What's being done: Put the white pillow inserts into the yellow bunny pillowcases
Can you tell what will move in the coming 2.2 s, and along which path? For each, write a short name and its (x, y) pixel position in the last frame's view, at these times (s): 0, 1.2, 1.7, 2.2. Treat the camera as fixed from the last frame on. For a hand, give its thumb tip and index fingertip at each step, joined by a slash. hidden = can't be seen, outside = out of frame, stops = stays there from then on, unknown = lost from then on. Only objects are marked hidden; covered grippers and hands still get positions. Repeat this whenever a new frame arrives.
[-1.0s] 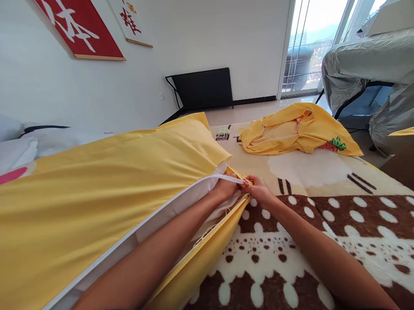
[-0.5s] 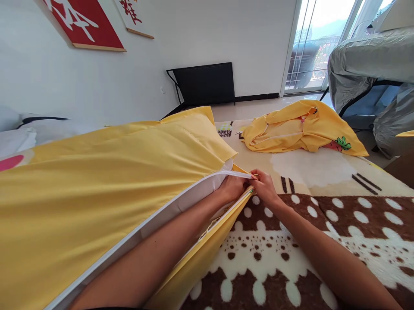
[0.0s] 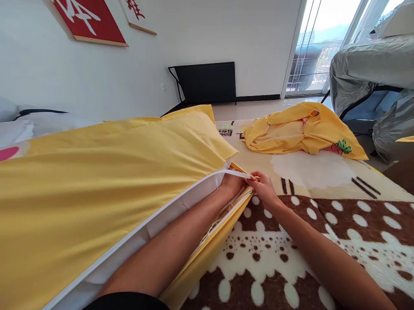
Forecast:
yellow bunny pillowcase: (113, 189) (116, 186) (121, 177) (147, 218)
white pillow insert: (149, 231) (150, 228) (157, 213) (58, 220)
left hand: (251, 179)/(246, 181) (247, 177)/(244, 182) (246, 184)/(246, 186) (189, 168)/(181, 177)
right hand: (245, 177)/(248, 179) (248, 180)/(250, 182) (243, 183)/(244, 187) (250, 191)/(251, 191)

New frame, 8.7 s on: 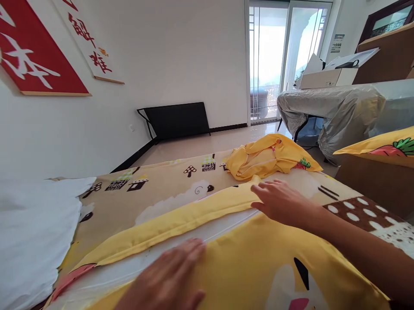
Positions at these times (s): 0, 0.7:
yellow bunny pillowcase: (223, 250) (235, 230)
right hand: (256, 203)/(258, 198) (262, 191)/(257, 194)

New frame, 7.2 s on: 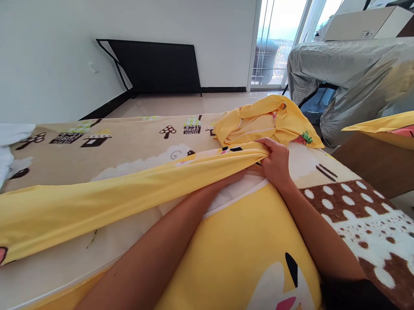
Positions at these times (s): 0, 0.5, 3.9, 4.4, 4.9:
yellow bunny pillowcase: (207, 237) (210, 242) (210, 243) (205, 239) (171, 201)
right hand: (264, 157)/(252, 144) (263, 158)/(252, 144) (258, 161)/(247, 159) (249, 165)/(242, 169) (252, 173)/(241, 161)

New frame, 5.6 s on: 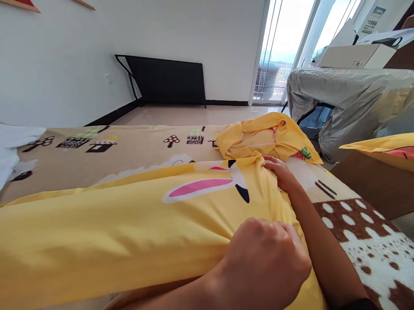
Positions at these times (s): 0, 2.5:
yellow bunny pillowcase: (175, 232) (58, 247)
right hand: (262, 166)/(261, 160) (255, 184)/(244, 182)

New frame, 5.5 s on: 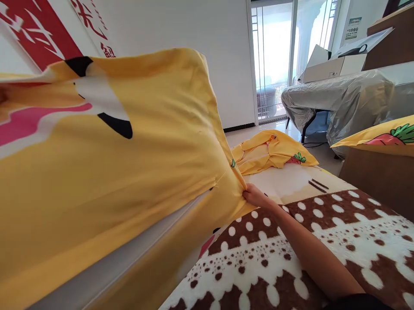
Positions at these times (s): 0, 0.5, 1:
yellow bunny pillowcase: (123, 181) (140, 219) (158, 224)
white pillow insert: (129, 254) (160, 254) (167, 259)
right hand: (245, 194)/(240, 198) (234, 196)/(227, 193) (207, 239)/(213, 233)

